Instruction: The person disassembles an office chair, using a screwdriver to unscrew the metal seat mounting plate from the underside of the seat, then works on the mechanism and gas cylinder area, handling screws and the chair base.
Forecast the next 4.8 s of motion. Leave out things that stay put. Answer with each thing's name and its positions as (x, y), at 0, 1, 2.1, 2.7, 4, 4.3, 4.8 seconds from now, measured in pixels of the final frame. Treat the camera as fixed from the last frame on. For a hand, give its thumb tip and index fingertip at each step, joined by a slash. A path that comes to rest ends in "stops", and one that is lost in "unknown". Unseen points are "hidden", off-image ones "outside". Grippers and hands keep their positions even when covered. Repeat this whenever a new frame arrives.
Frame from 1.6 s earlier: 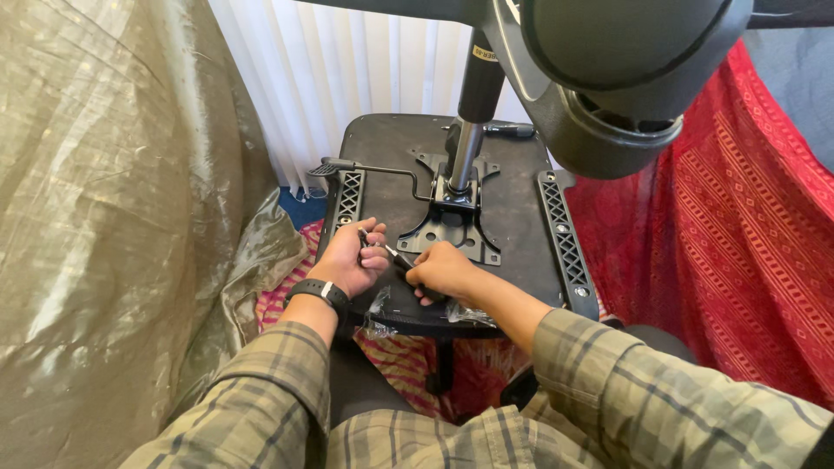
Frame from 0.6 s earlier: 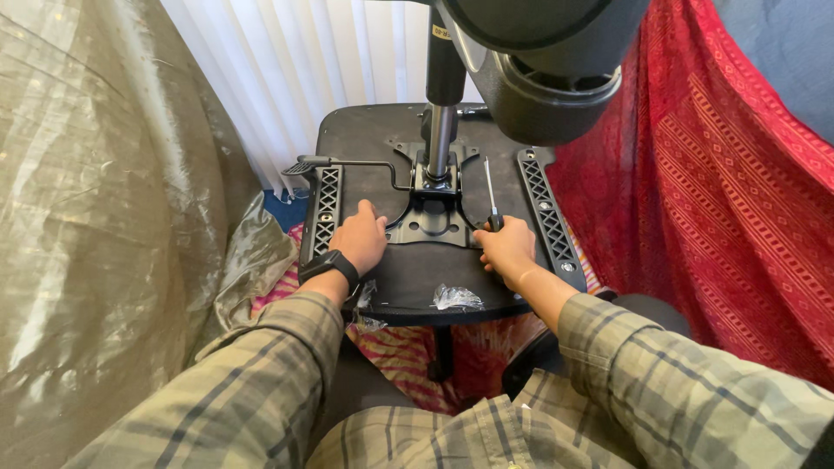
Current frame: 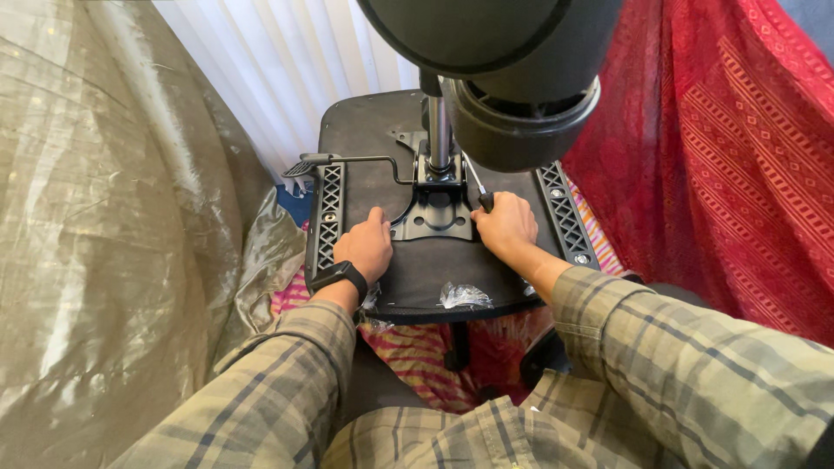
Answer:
black-handled screwdriver with long shaft: (485, 199) (487, 187) (496, 189) (502, 190) (501, 185) (500, 184) (486, 209)
metal seat mounting plate with lever: (438, 190) (430, 182) (422, 173) (425, 174) (418, 168) stops
black five-arm chair base with casters: (495, 39) (541, 46) (533, 23) (579, 20) outside outside outside
left hand: (387, 222)/(380, 221) (380, 223)/(379, 220) (372, 212)/(371, 211) (375, 216)/(372, 216) (368, 211)/(362, 212) (369, 209)/(362, 210) (358, 213)/(382, 220)

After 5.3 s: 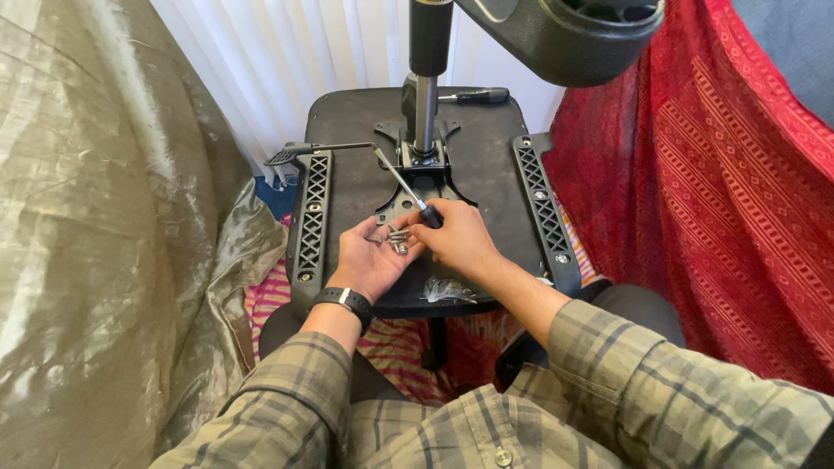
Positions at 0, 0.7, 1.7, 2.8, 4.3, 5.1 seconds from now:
black-handled screwdriver with long shaft: (429, 215) (403, 228) (514, 196) (490, 194) (476, 200) (475, 203)
left hand: (375, 217)/(414, 213) (393, 218)/(409, 215) (438, 215)/(442, 221) (447, 233)/(455, 219) stops
right hand: (415, 229)/(413, 225) (398, 250)/(399, 231) (488, 203)/(484, 205) (477, 210)/(480, 208) (471, 211)/(477, 204) (463, 217)/(484, 204)

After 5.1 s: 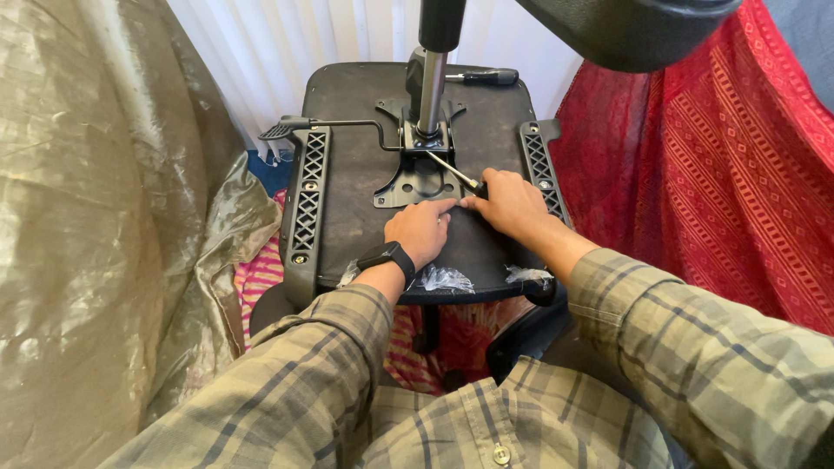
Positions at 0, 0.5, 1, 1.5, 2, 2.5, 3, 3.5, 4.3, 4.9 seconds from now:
black-handled screwdriver with long shaft: (478, 188) (474, 180) (469, 177) (470, 179) (472, 180) (478, 179) (546, 153) (527, 157) (508, 146) (509, 142)
left hand: (446, 216)/(454, 202) (446, 216)/(453, 202) (444, 215)/(452, 201) (446, 215)/(452, 201) (445, 214)/(453, 200) (444, 214)/(452, 199) (452, 210)/(460, 196) (458, 213)/(463, 196) stops
right hand: (466, 201)/(488, 189) (469, 197)/(489, 192) (469, 194)/(485, 188) (475, 197)/(486, 185) (465, 197)/(486, 189) (468, 194)/(491, 193) (564, 163)/(564, 140) (541, 152)/(546, 130) (504, 105)/(529, 85) (506, 90)/(527, 85)

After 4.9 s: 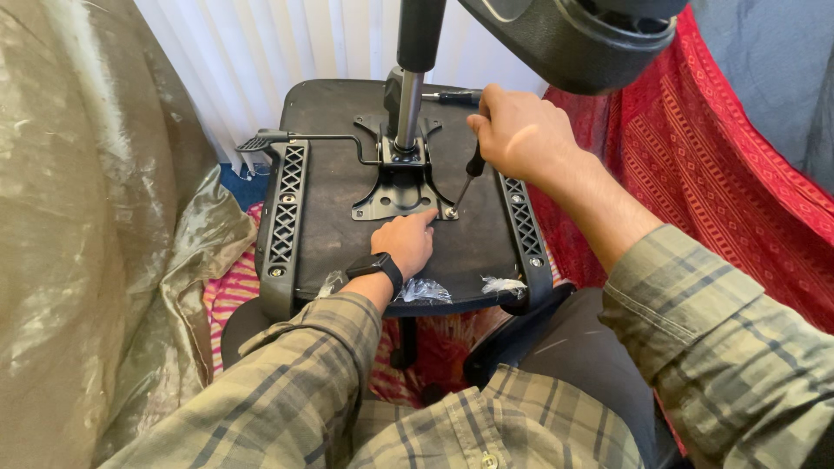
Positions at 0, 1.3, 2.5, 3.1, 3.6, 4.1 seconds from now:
black-handled screwdriver with long shaft: (474, 167) (472, 168) (457, 184) (448, 185) (440, 189) (437, 190)
single silver screw: (451, 212) (450, 212) (444, 222) (437, 223) (426, 229) (421, 231)
left hand: (430, 229)/(436, 212) (431, 230)/(434, 212) (422, 244)/(427, 222) (417, 247)/(422, 225) (409, 253)/(414, 230) (404, 253)/(410, 231)
right hand: (470, 119)/(490, 114) (467, 121)/(494, 120) (455, 145)/(476, 144) (434, 137)/(459, 139) (421, 149)/(450, 144) (428, 153)/(444, 150)

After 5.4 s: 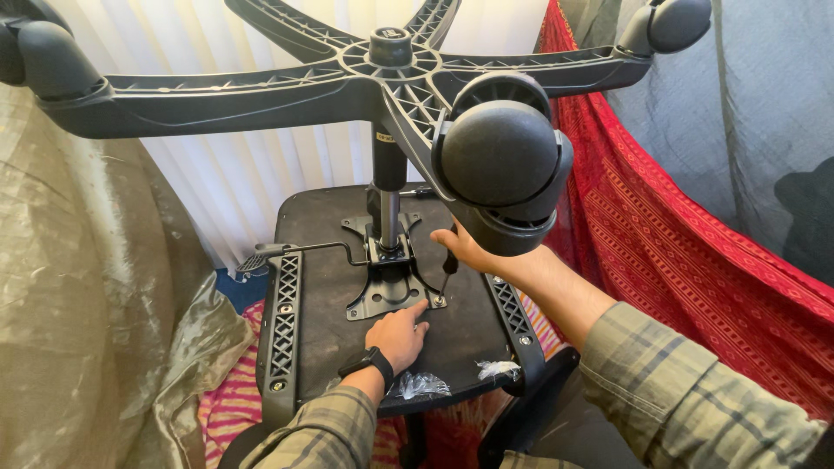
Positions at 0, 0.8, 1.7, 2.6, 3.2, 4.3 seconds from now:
right hand: (436, 234)/(453, 217) (436, 231)/(452, 226) (438, 232)/(449, 226) (457, 237)/(464, 229) (441, 239)/(452, 234) (425, 244)/(447, 241)

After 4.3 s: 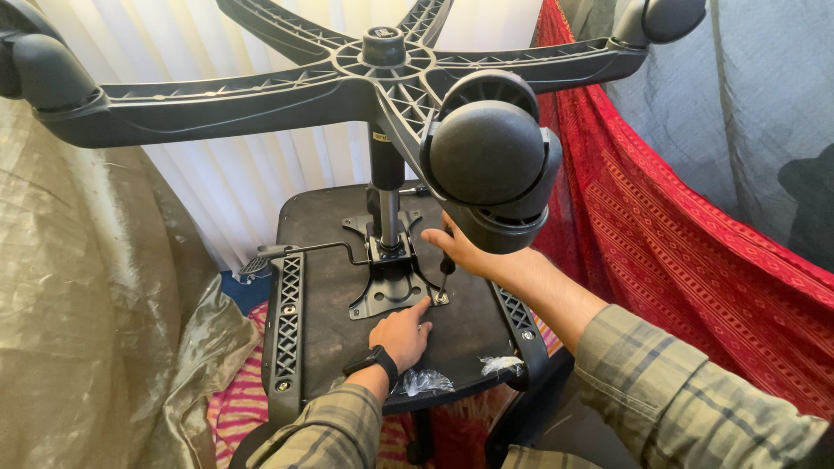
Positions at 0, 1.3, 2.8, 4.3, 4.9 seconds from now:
left hand: (428, 326)/(427, 297) (394, 151)/(410, 212) (444, 208)/(417, 235) (380, 313)/(381, 298) (381, 313)/(380, 295)
right hand: (430, 231)/(454, 229) (425, 230)/(432, 207) (445, 238)/(458, 229) (444, 237)/(463, 228) (445, 249)/(457, 231)

